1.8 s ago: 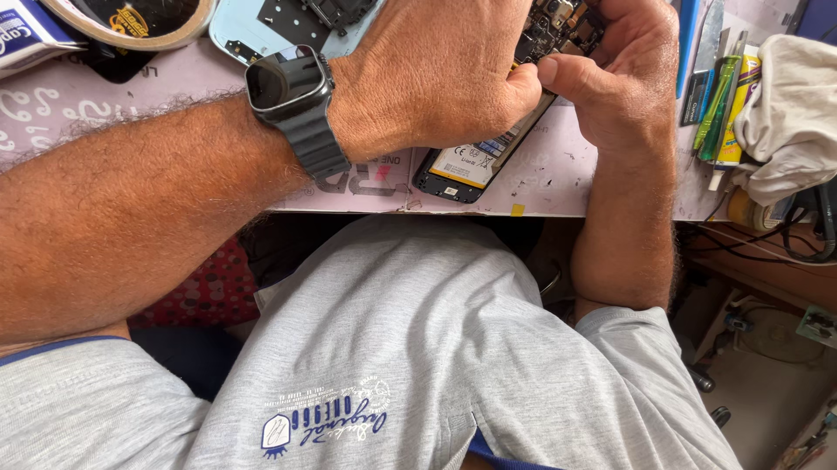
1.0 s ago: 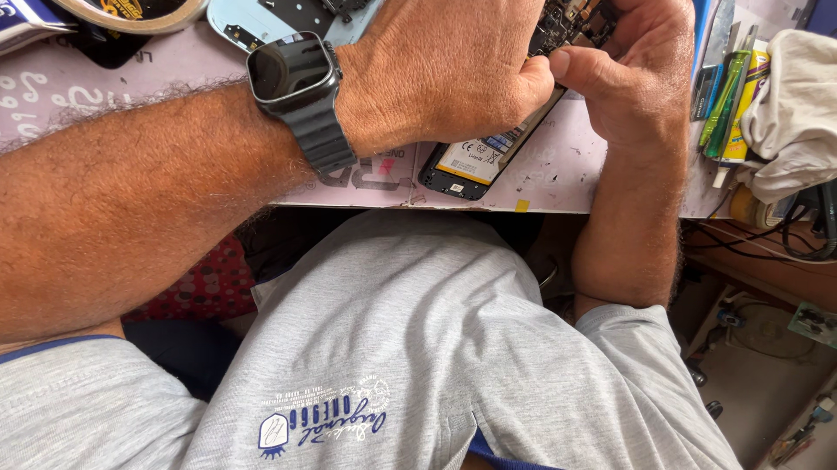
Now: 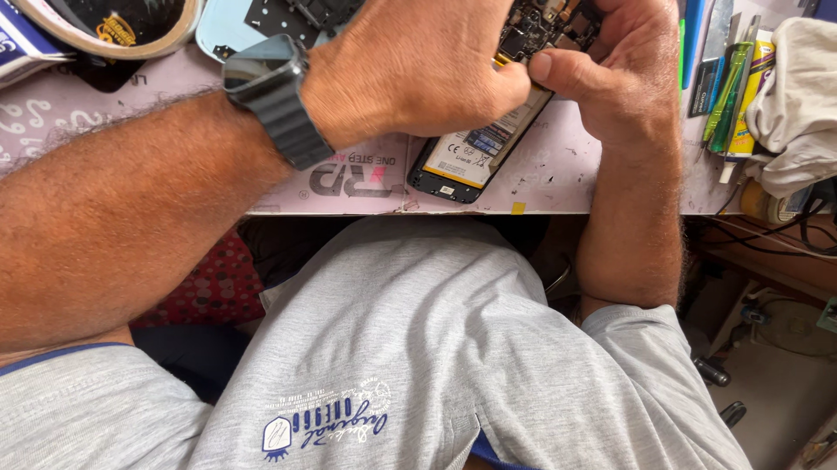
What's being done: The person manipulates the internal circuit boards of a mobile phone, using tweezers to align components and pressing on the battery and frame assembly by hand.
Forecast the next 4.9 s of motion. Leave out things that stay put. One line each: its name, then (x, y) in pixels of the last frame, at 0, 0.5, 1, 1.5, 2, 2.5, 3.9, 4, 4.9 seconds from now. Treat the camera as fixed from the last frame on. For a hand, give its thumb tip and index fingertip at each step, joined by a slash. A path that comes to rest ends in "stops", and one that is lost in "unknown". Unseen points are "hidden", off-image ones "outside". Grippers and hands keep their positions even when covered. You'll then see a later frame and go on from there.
opened smartphone with exposed battery and circuit board: (505, 89) (513, 93) (507, 96) (537, 89) (542, 65) (534, 59) (520, 63) (518, 63) (516, 55)
left hand: (510, 62)/(509, 28) (484, 70)/(480, 45) (484, 73)/(469, 54) (532, 52)/outside (542, 44)/outside (530, 48)/outside (520, 49)/(529, 15) (518, 50)/(527, 16) (543, 42)/outside
right hand: (536, 68)/outside (542, 60)/outside (544, 59)/(555, 1) (589, 61)/outside (546, 82)/outside (590, 66)/outside (569, 52)/outside (565, 51)/outside (549, 46)/outside

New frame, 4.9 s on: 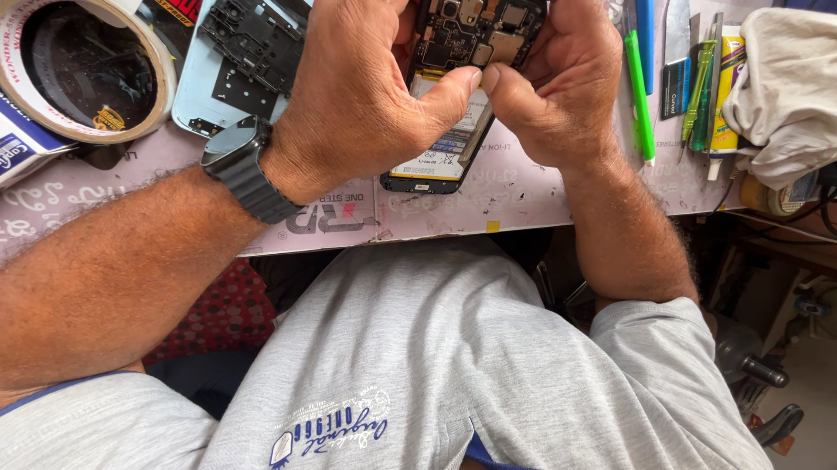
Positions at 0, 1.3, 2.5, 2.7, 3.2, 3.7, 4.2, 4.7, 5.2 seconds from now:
opened smartphone with exposed battery and circuit board: (455, 85) (464, 81) (461, 82) (459, 89) (463, 88) (462, 92) (462, 94) (462, 97) (461, 102)
left hand: (473, 72)/(449, 19) (455, 73)/(460, 11) (450, 70)/(437, 54) (447, 73)/(459, 23) (459, 75)/(448, 49) (461, 70)/(444, 65) (458, 73)/(448, 61) (462, 72)/(437, 78) (455, 80)/(445, 69)
right hand: (489, 70)/outside (493, 63)/outside (493, 72)/outside (493, 72)/outside (490, 72)/outside (500, 72)/outside (487, 71)/outside stops

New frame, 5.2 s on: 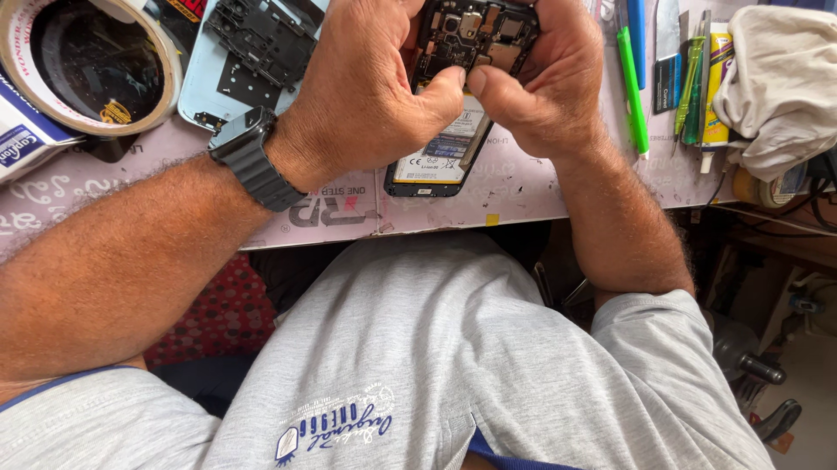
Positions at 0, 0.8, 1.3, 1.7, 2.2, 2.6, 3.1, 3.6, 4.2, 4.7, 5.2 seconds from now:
left hand: (451, 73)/(441, 62) (454, 73)/(440, 68) (446, 76)/(434, 68) (453, 75)/(432, 74) (449, 82)/(434, 70) (456, 73)/(431, 61) (461, 61)/(457, 4) (457, 64)/(443, 10) (448, 69)/(443, 12) (448, 72)/(435, 20) (439, 77)/(440, 20)
right hand: (477, 73)/outside (476, 75)/outside (479, 73)/(489, 2) (480, 77)/(490, 4) (479, 77)/(489, 5) (484, 73)/(493, 8) (511, 59)/outside (483, 77)/outside (467, 82)/(463, 8) (464, 87)/(473, 20) (470, 83)/(478, 21)

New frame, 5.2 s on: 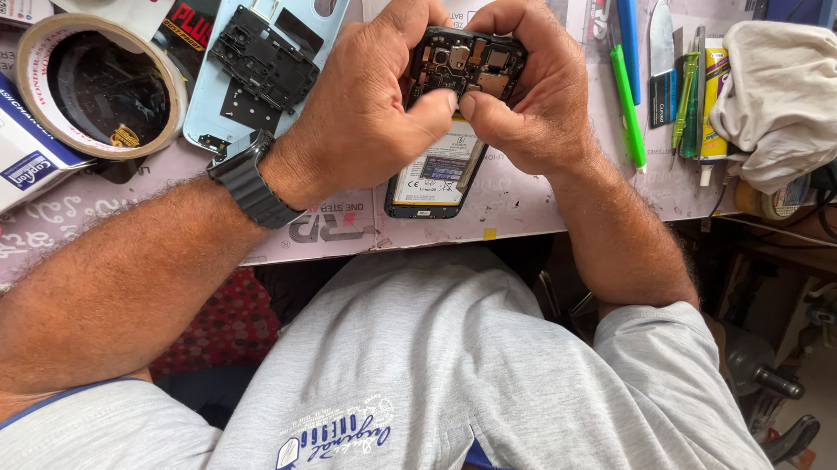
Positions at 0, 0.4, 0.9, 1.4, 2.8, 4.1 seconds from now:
left hand: (441, 96)/(442, 43) (446, 98)/(442, 52) (455, 95)/(445, 52) (458, 94)/(452, 35) (449, 102)/(452, 39) (447, 110)/(451, 42)

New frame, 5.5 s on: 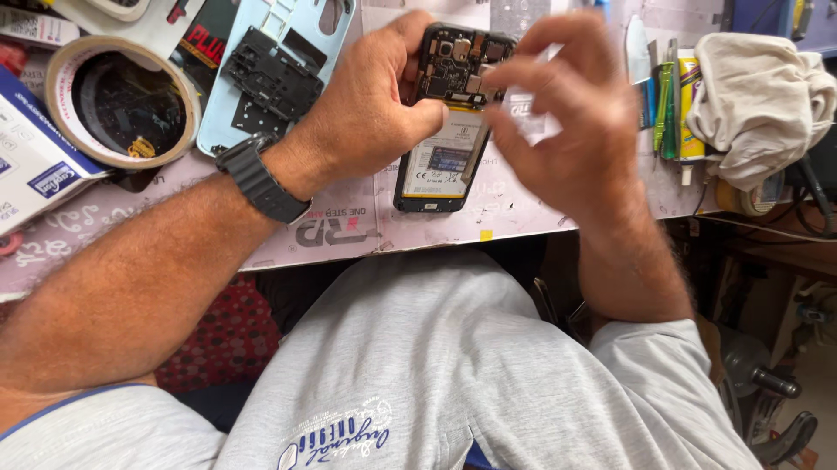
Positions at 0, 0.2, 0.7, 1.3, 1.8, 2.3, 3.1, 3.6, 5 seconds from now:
left hand: (443, 112)/(458, 61) (453, 115)/(457, 70) (452, 107)/(461, 61) (451, 115)/(459, 72) (452, 113)/(444, 86) (451, 101)/(443, 78) (445, 108)/(448, 64) (452, 109)/(451, 62) (459, 88)/(448, 46)
right hand: (487, 102)/(504, 63) (468, 117)/(479, 99) (468, 118)/(476, 104) (481, 108)/(514, 44) (474, 119)/(493, 68) (474, 106)/(488, 57) (472, 110)/(497, 49) (474, 119)/(489, 56) (478, 98)/(489, 43)

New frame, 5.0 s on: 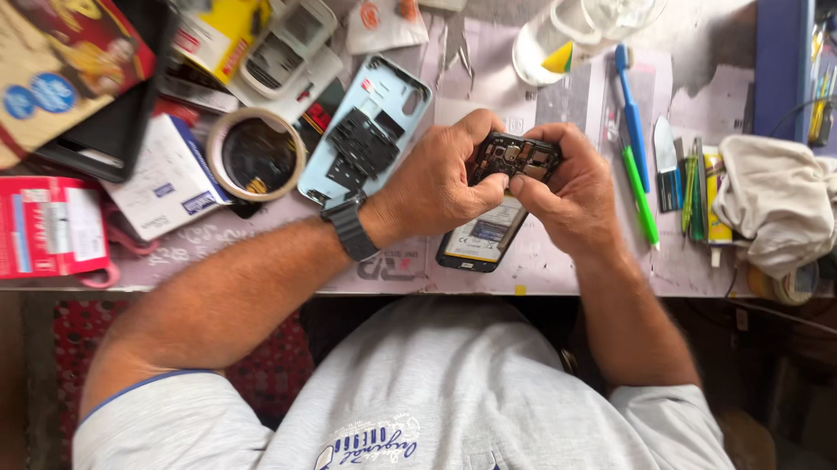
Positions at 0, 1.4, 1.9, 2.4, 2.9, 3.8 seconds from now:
left hand: (501, 176)/(495, 145) (486, 178)/(493, 142) (489, 180)/(492, 143) (496, 180)/(493, 145) (494, 178)/(490, 141) (484, 181)/(497, 136)

